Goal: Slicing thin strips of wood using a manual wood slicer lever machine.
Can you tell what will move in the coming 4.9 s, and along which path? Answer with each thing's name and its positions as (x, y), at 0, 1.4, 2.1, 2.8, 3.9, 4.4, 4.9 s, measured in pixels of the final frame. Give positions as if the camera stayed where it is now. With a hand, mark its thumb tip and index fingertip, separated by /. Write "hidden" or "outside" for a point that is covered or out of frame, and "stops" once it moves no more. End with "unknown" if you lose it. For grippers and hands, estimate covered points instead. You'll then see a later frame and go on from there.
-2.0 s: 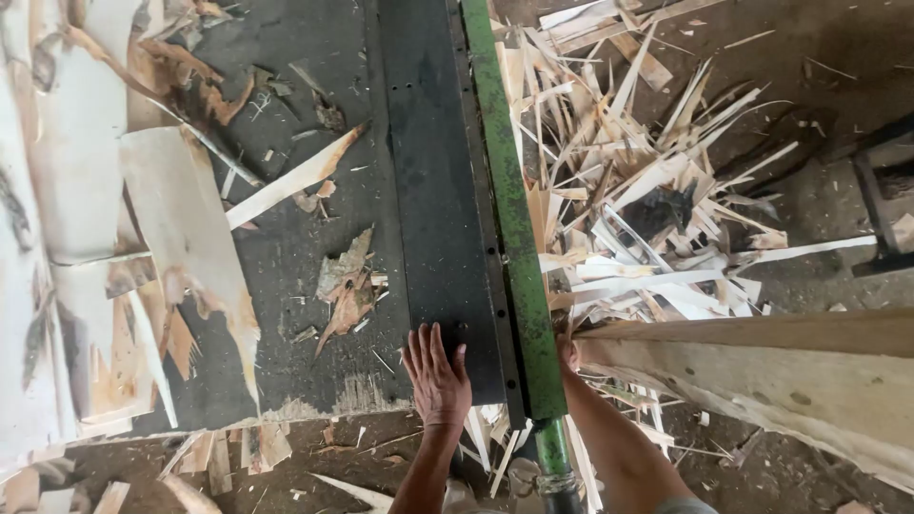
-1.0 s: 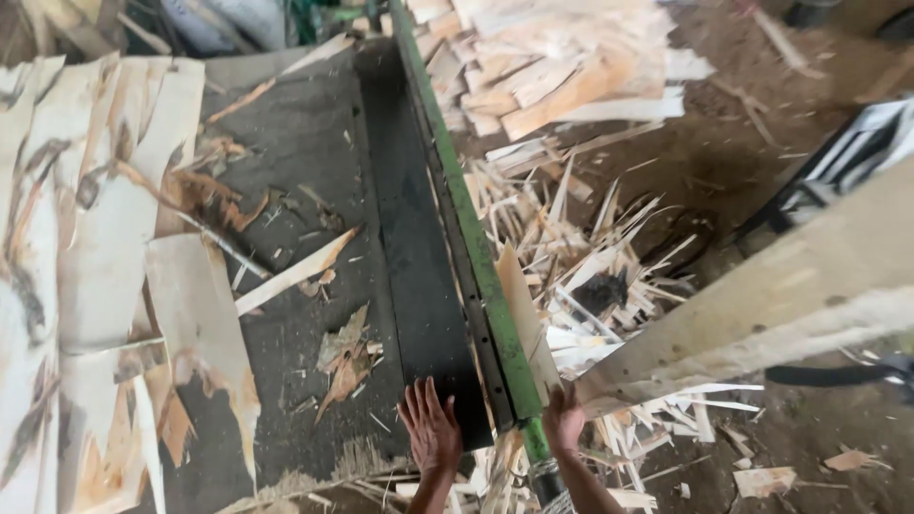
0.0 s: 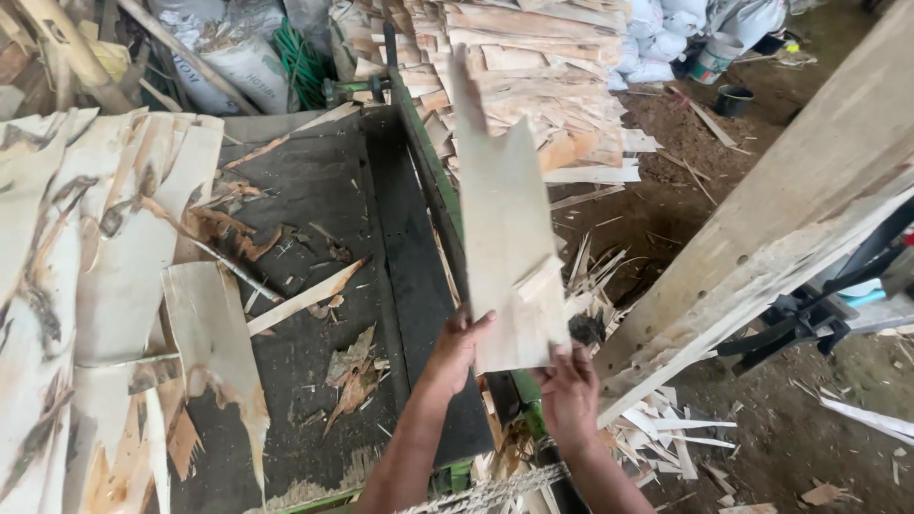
green slicer lever with blade: (436, 193) (461, 260) (461, 261) (462, 261) (476, 263) (464, 264) (465, 263)
pale flat veneer piece: (510, 250) (430, 311) (428, 302) (409, 317) (434, 323) (438, 336) (458, 331)
left hand: (493, 320)/(484, 303) (433, 369)/(427, 359) (430, 361)/(426, 352) (407, 378)/(385, 359) (432, 377)/(430, 362) (437, 395)/(417, 372) (450, 378)/(431, 349)
right hand: (565, 346)/(559, 339) (558, 488)/(554, 418) (548, 470)/(559, 404) (540, 479)/(543, 450) (540, 475)/(549, 448) stops

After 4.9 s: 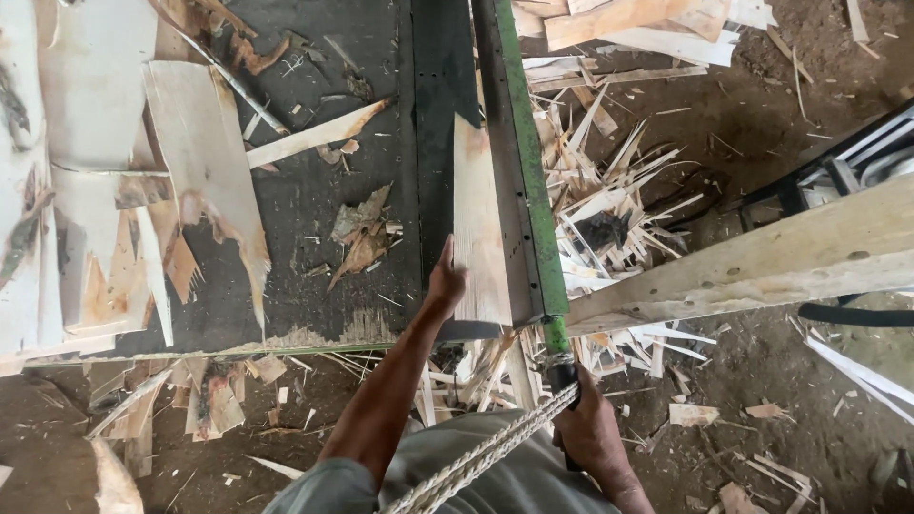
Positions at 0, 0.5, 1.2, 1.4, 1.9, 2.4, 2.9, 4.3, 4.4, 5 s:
green slicer lever with blade: (526, 150) (516, 163) (517, 173) (516, 171) (518, 175) (518, 179) (519, 177) (508, 179) (499, 179) (523, 165)
pale flat veneer piece: (480, 221) (473, 211) (472, 201) (472, 211) (473, 200) (472, 213) (481, 198) (404, 221) (401, 219) (349, 245)
left hand: (461, 270)/(446, 234) (465, 267)/(456, 230) (470, 264)/(455, 229) (473, 271)/(454, 235) (477, 268)/(455, 232) (474, 276)/(453, 241) (475, 280)/(465, 246) (355, 209)/(372, 204) (353, 211)/(372, 207) (342, 289)/(334, 265)
right hand: (547, 397)/(562, 368) (548, 398)/(549, 365) (542, 397)/(554, 367) (542, 395)/(552, 367) (545, 394)/(561, 364) (539, 396)/(556, 371) (532, 398)/(547, 376) (547, 391)/(555, 370) (528, 395)/(546, 371) (540, 385)/(546, 361)

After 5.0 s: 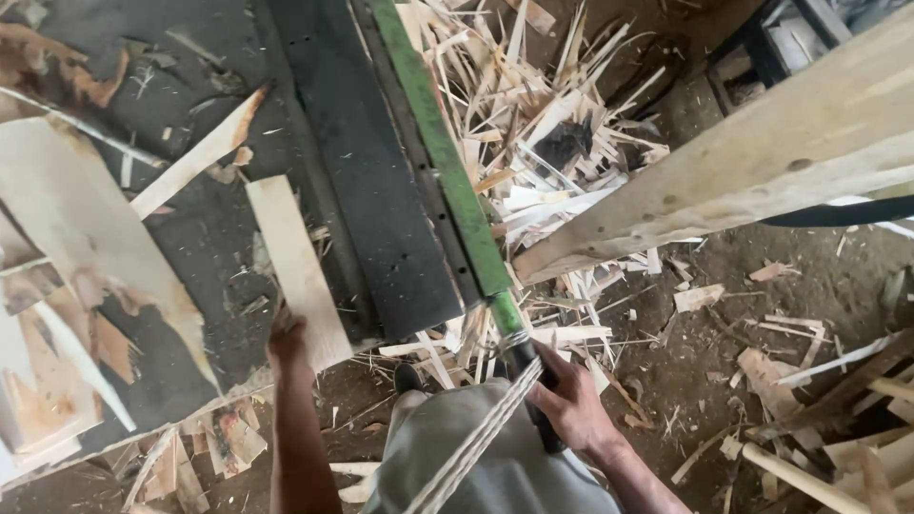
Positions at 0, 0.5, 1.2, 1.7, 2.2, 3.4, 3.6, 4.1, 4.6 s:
green slicer lever with blade: (436, 143) (411, 145) stops
pale flat veneer piece: (297, 271) (283, 290) (316, 291) (313, 296) (310, 292) (278, 365) (275, 366) outside hidden
veneer strip with a pointed brown tip: hidden (449, 207) (471, 191) (461, 176) (461, 168) (224, 257) (257, 268) (332, 179) (303, 230)
left hand: (305, 320)/(290, 297) (314, 355)/(283, 339) (348, 360)/(328, 355) (351, 362)/(333, 352) (354, 362)/(326, 349) (329, 418)/(324, 407) (326, 424)/(313, 409) outside (300, 326)/(310, 299)
right hand: (520, 380)/(525, 345) (468, 285)/(482, 261) (464, 264)/(472, 255) (496, 267)/(494, 269) (491, 266)/(488, 268) (381, 306)/(391, 290) (384, 317)/(388, 292) (465, 225)/(461, 215) (436, 298)/(430, 264)

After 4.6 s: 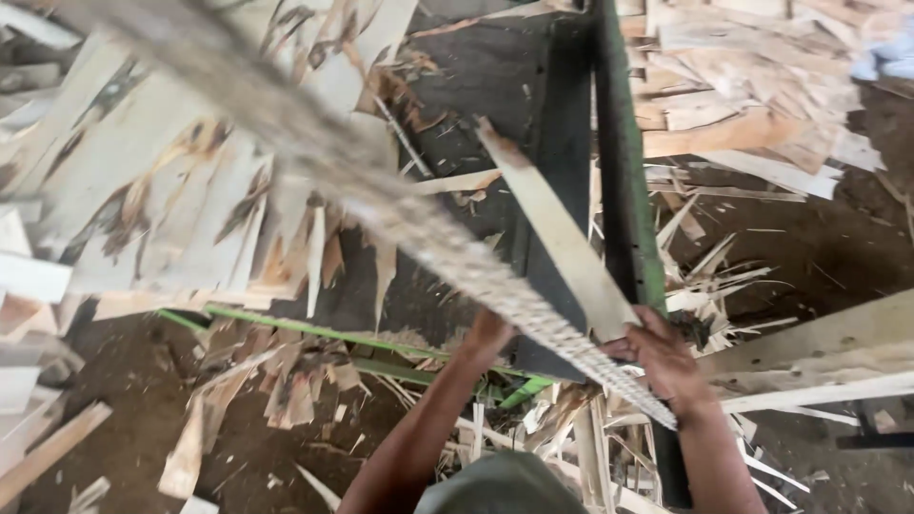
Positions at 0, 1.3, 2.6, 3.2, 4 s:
green slicer lever with blade: (626, 186) (674, 197) (656, 216) (632, 236) (659, 224)
veneer strip with a pointed brown tip: (560, 236) (459, 278) (511, 284) (485, 275) (489, 275)
left hand: (519, 293)/(517, 287) (418, 330)/(416, 317) (463, 264)/(466, 261) (466, 278)/(462, 275) (467, 361)/(455, 334)
right hand: (634, 322)/(631, 302) (643, 440)/(655, 396) (681, 417)/(665, 402) (625, 454)/(637, 427) (639, 437)/(643, 428)

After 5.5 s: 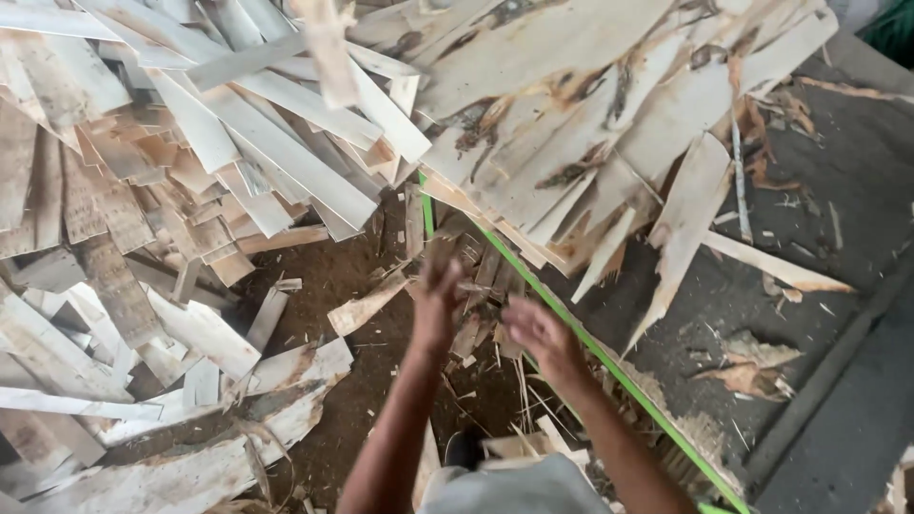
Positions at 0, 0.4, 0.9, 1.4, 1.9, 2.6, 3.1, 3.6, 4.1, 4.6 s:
long pale veneer slat: (286, 150) (286, 150) (286, 150) (345, 142) (249, 48) (232, 49) stops
white rectangular veneer slat: (383, 111) (383, 111) (383, 111) (383, 111) (383, 111) (369, 86) (366, 72) (339, 93) stops
left hand: (458, 269)/(437, 242) (512, 328)/(505, 325) (412, 265)/(399, 276) (421, 246)/(442, 254) (340, 170)/(360, 180) (404, 197)/(403, 197) (416, 217)/(413, 214) (448, 262)/(456, 266) (441, 263)/(441, 256) (408, 221)/(407, 212)
right hand: (516, 332)/(512, 306) (542, 368)/(536, 361) (474, 246)/(465, 251) (454, 229)/(446, 239) (373, 168)/(380, 158) (407, 164)/(414, 152) (347, 95)/(341, 66) (372, 201)/(371, 196) (390, 118)/(388, 92) (394, 109)/(393, 97)

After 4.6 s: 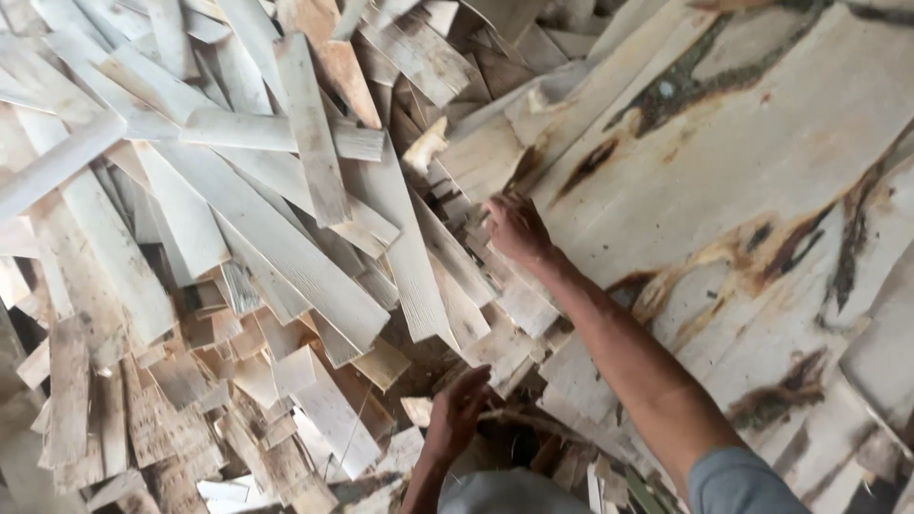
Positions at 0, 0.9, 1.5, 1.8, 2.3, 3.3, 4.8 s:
long pale veneer slat: (271, 236) (271, 236) (274, 270) (237, 259) (246, 253) (246, 253) hidden
white rectangular veneer slat: (407, 243) (407, 243) (407, 230) (362, 249) (358, 270) (358, 270) hidden
long ragged veneer sheet with yellowish tip: (426, 146) (437, 195) (463, 265) (496, 291) (597, 364) outside outside
left hand: (490, 396)/(491, 372) (469, 331)/(460, 297) (470, 358)/(467, 347) (425, 349)/(409, 320) (443, 341)/(420, 301) outside outside
right hand: (485, 228)/(483, 214) (478, 189)/(487, 192) (510, 263)/(519, 264) (557, 287)/(563, 290) (725, 384)/(733, 385) outside outside

